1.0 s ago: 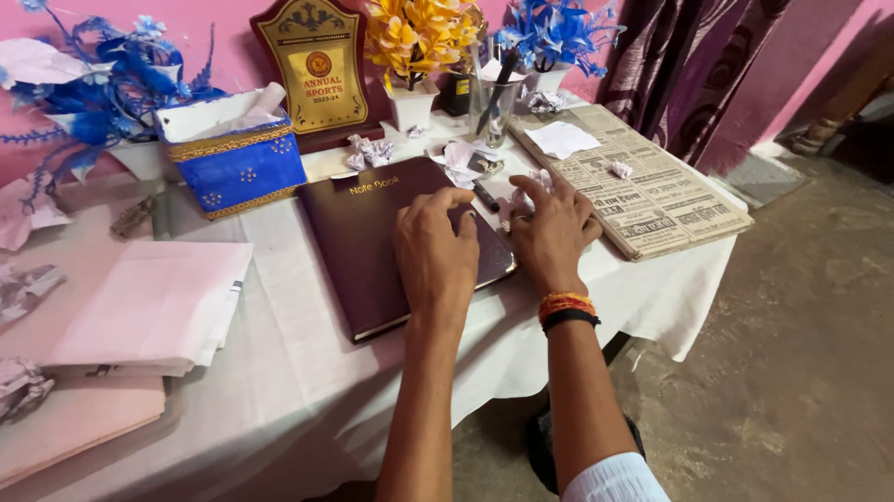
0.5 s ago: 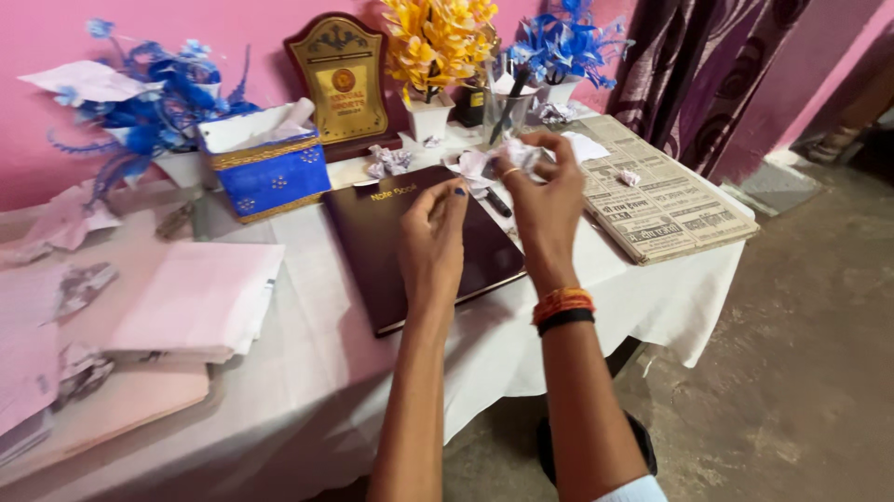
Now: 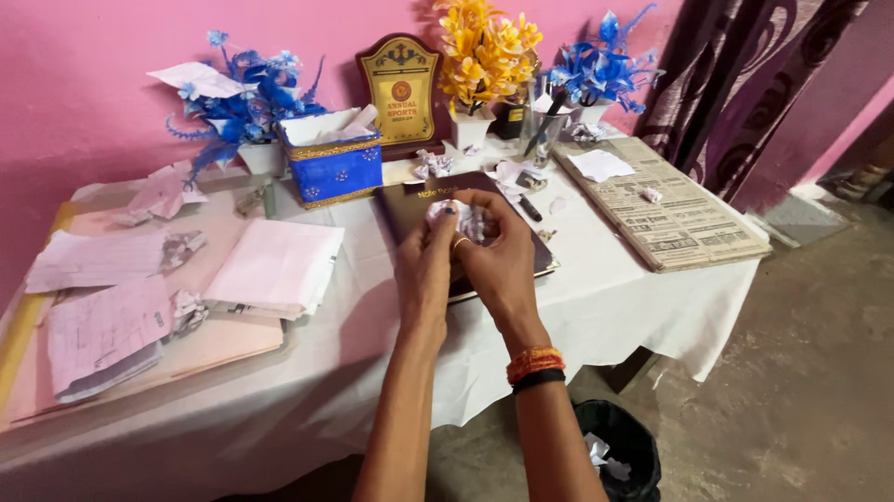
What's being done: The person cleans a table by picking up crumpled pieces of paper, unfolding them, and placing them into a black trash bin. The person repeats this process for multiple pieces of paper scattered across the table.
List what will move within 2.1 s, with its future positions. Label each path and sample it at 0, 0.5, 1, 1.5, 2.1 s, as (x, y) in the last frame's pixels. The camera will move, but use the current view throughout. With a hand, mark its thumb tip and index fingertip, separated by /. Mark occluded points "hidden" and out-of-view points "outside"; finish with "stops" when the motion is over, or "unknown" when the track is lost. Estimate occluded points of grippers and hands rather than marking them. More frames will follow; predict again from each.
crumpled white paper ball: (458, 222) (427, 225) (428, 219) (420, 221) (448, 214)
left hand: (448, 212)/(457, 216) (419, 209)/(414, 209) (395, 213)/(409, 210) (406, 209)/(418, 200) (438, 215)/(428, 215)
right hand: (453, 229)/(458, 196) (444, 229)/(434, 191) (450, 210)/(443, 195) (441, 225)/(429, 207) (468, 202)/(458, 204)

